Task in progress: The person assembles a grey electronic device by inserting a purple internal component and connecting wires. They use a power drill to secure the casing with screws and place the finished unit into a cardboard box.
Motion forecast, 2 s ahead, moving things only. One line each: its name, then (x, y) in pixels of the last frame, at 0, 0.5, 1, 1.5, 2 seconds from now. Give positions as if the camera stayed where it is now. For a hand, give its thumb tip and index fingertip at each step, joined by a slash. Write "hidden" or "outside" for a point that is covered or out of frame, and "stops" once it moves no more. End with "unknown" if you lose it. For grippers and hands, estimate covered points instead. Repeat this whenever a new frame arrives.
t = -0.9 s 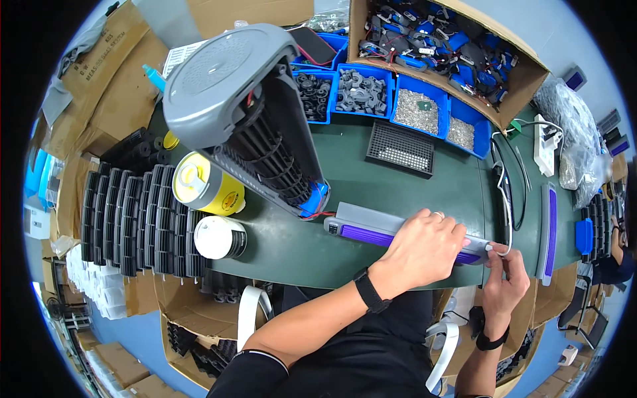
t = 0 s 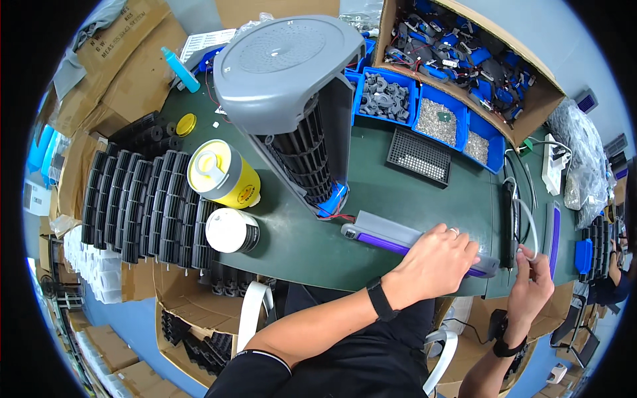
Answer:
grey panel with purple grille: (418, 245) (407, 252) (408, 249) (417, 247) (416, 248)
white power cable: (527, 211) (470, 215) stops
red wires with white connector: (338, 217) (338, 217) (350, 221) (352, 213) (353, 213)
left hand: (473, 260)/(460, 256) (434, 296)/(445, 280) (344, 235)/(343, 217) (340, 223)/(339, 215) (343, 223)/(340, 213)
right hand: (518, 257)/(520, 257) (476, 280)/(476, 271) (389, 285)/(392, 253) (419, 275)/(407, 255) (418, 275)/(407, 255)

